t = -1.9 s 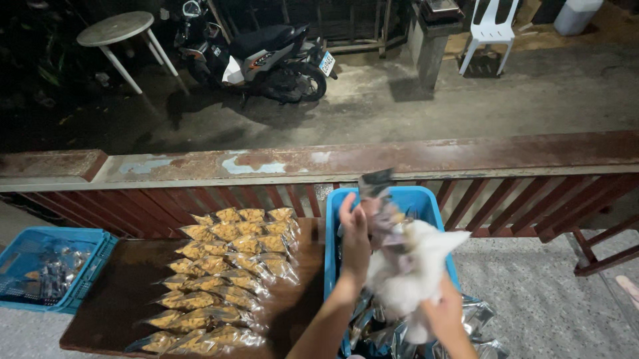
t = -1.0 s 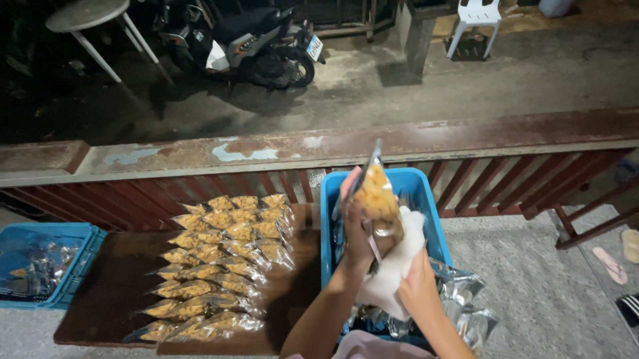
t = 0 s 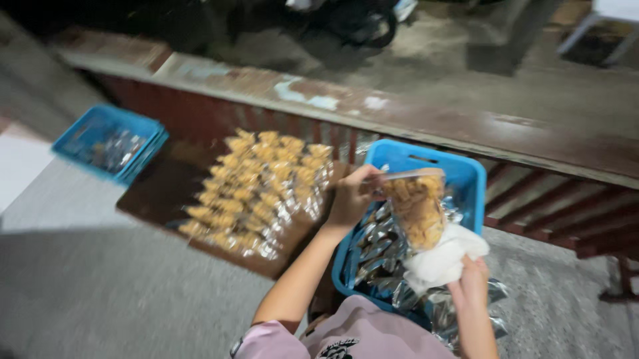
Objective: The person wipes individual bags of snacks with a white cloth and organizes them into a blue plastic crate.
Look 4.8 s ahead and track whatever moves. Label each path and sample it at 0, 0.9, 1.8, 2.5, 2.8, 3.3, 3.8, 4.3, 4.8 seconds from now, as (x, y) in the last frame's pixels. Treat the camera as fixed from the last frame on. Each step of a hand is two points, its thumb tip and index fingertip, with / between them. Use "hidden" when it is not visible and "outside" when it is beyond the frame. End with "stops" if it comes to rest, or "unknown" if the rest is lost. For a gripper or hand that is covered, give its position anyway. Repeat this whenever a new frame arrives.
white cloth: (444, 257) (433, 242) (432, 247) (481, 301) (496, 278) (491, 276) (502, 249) (497, 256) (504, 260)
clear and silver snack bag: (416, 207) (297, 210) (303, 220) stops
clear and silver snack bag: hidden hidden hidden (430, 232) (446, 269) (438, 279) (444, 289) (450, 290) (447, 283)
left hand: (381, 181)/(382, 179) (283, 208)/(287, 196) (368, 204)/(370, 201) (435, 233)/(421, 215) (454, 259)/(446, 214) (471, 223)/(462, 219) (475, 232)/(475, 221) (476, 230)/(478, 228) (466, 216)/(476, 223)
right hand: (460, 250)/(461, 237) (452, 221)/(448, 220) (439, 241)/(435, 234) (511, 305)/(492, 289) (504, 266)/(508, 248) (495, 255)/(493, 249) (483, 263)/(493, 237) (493, 244)/(483, 226) (503, 264)/(497, 240)

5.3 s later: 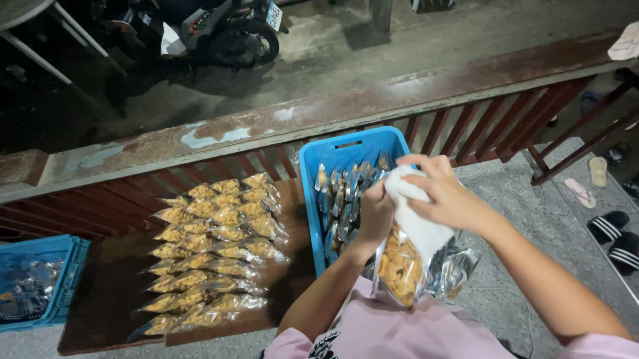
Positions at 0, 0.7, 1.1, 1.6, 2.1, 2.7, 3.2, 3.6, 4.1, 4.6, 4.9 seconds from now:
white cloth: (417, 211) (482, 185) (438, 211) (433, 214) (437, 207) (427, 207) (409, 188) (431, 172) (396, 214) (399, 208) (389, 228)
clear and silver snack bag: (402, 254) (412, 243) (401, 255) (411, 251) (400, 227) (394, 220) (392, 212) (392, 203) (375, 167) (360, 161) (361, 159)
left hand: (393, 187)/(405, 183) (404, 186)/(403, 190) (395, 188)/(400, 183) (400, 187)/(403, 186) (382, 168)/(391, 172) (399, 201)/(378, 179) (401, 212)/(390, 180) (444, 248)/(425, 193) (367, 174)/(380, 187) (352, 169)/(359, 168) (334, 143)/(340, 113)
right hand: (412, 204)/(397, 186) (482, 171)/(476, 160) (419, 194)/(407, 179) (420, 196)/(412, 180) (451, 196)/(447, 186) (431, 196)/(431, 193) (392, 197)/(400, 163) (403, 157)/(420, 125) (376, 210)/(395, 181) (372, 213)/(402, 173) (415, 217)/(404, 188)

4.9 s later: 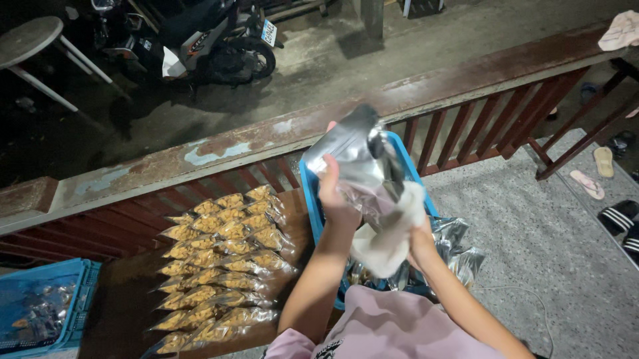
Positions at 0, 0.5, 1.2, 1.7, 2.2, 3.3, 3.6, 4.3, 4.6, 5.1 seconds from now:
white cloth: (391, 234) (424, 225) (396, 245) (383, 245) (383, 245) (383, 245) (383, 245) (439, 234) (476, 220) (482, 200)
clear and silver snack bag: (357, 168) (348, 177) (367, 169) (386, 194) (310, 228) (264, 271) (273, 264) (281, 276) stops
left hand: (329, 154)/(334, 124) (313, 177)/(342, 158) (353, 172)/(349, 150) (353, 168)/(369, 155) (290, 207)/(287, 205) (271, 276)/(271, 275) (287, 274)/(289, 276) (405, 220)/(405, 213) (446, 258)/(438, 236) (400, 285)/(395, 256)
right hand: (415, 222)/(403, 193) (389, 255)/(379, 239) (375, 218)/(403, 180) (424, 182)/(410, 173) (334, 205)/(331, 198) (283, 271)/(283, 260) (294, 259)/(291, 243) (477, 198)/(455, 198) (498, 188)/(482, 184) (527, 175)/(506, 166)

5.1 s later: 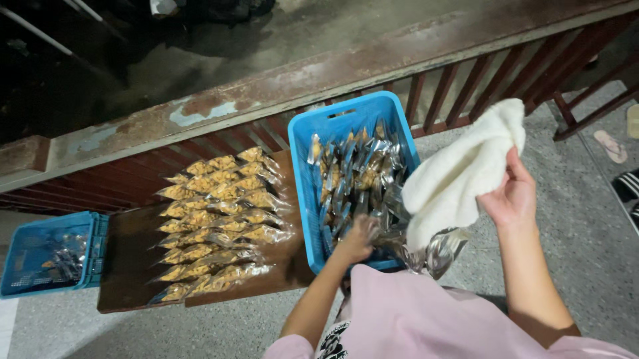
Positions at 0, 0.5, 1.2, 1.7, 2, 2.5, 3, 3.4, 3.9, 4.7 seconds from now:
white cloth: (461, 175) (389, 202) (389, 190) (386, 190) (396, 169) (372, 176) (392, 192) (372, 174) (387, 191) (383, 183)
clear and silver snack bag: (387, 239) (364, 235) (367, 229) (366, 232) (361, 234) (366, 235) (370, 239) (369, 234) (368, 237) (372, 234)
left hand: (378, 250)/(377, 221) (359, 214)/(368, 202) (351, 163)/(353, 164) (351, 167)/(357, 170) (346, 167)/(350, 175) (353, 177)/(352, 170) (353, 171)/(365, 171) (348, 167)/(362, 172) (351, 167)/(364, 170) (348, 165)/(362, 163)
right hand: (515, 149)/(495, 137) (399, 216)/(379, 197) (394, 167)/(389, 180) (391, 174)/(389, 173) (418, 155)/(405, 155) (379, 199)/(370, 169) (377, 181)/(361, 171) (374, 189)/(364, 171) (373, 185)/(353, 172) (387, 183)/(363, 175)

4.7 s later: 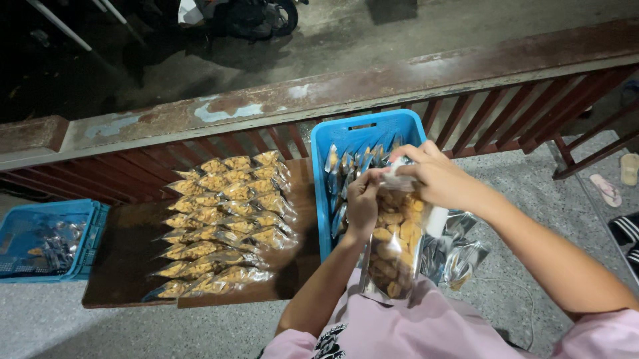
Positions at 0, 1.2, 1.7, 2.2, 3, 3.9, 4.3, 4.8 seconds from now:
white cloth: (414, 189) (418, 211) (413, 199) (418, 198) (439, 166) (398, 191) (401, 192) (396, 229)
clear and silver snack bag: (395, 239) (398, 249) (396, 244) (387, 238) (407, 192) (352, 165) (369, 168) (356, 149)
left hand: (376, 171)/(389, 171) (390, 183)/(392, 179) (383, 175)/(391, 173) (373, 166)/(378, 166) (396, 176)/(379, 159) (348, 183)/(369, 174) (370, 192)/(390, 173) (331, 146)/(351, 130)
right hand: (415, 191)/(392, 181) (412, 183)/(400, 173) (420, 184)/(420, 170) (432, 189)/(430, 178) (442, 163)/(431, 161) (369, 217)/(376, 182) (377, 184)/(380, 152) (384, 215)/(387, 196)

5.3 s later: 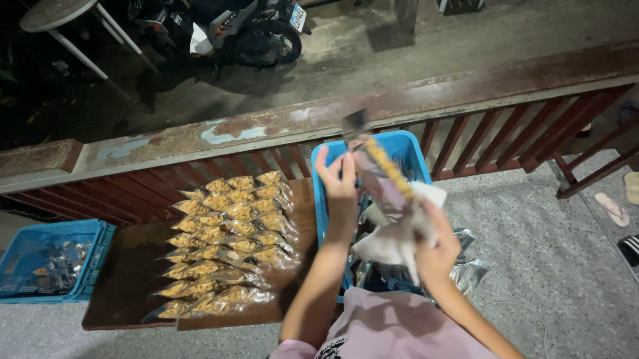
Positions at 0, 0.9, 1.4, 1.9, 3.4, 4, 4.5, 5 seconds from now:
white cloth: (401, 234) (380, 239) (392, 206) (389, 249) (401, 251) (391, 248) (413, 211) (445, 225)
clear and silver snack bag: (379, 168) (373, 163) (385, 146) (380, 167) (299, 272) (272, 279) stops
clear and silver snack bag: hidden hidden hidden hidden hidden hidden (411, 268) (394, 253)
left hand: (341, 159)/(335, 147) (357, 155)/(362, 140) (373, 147)/(379, 137) (351, 151)/(368, 139) (277, 278)/(269, 266) (292, 294)/(285, 286) (441, 312)/(442, 268) (382, 248)/(379, 239)
right hand: (428, 223)/(429, 204) (381, 207)/(398, 172) (389, 171)/(408, 137) (411, 245)/(412, 219) (290, 268)/(285, 260) (408, 242)/(428, 241) (447, 207)/(439, 196) (467, 229)/(470, 216)

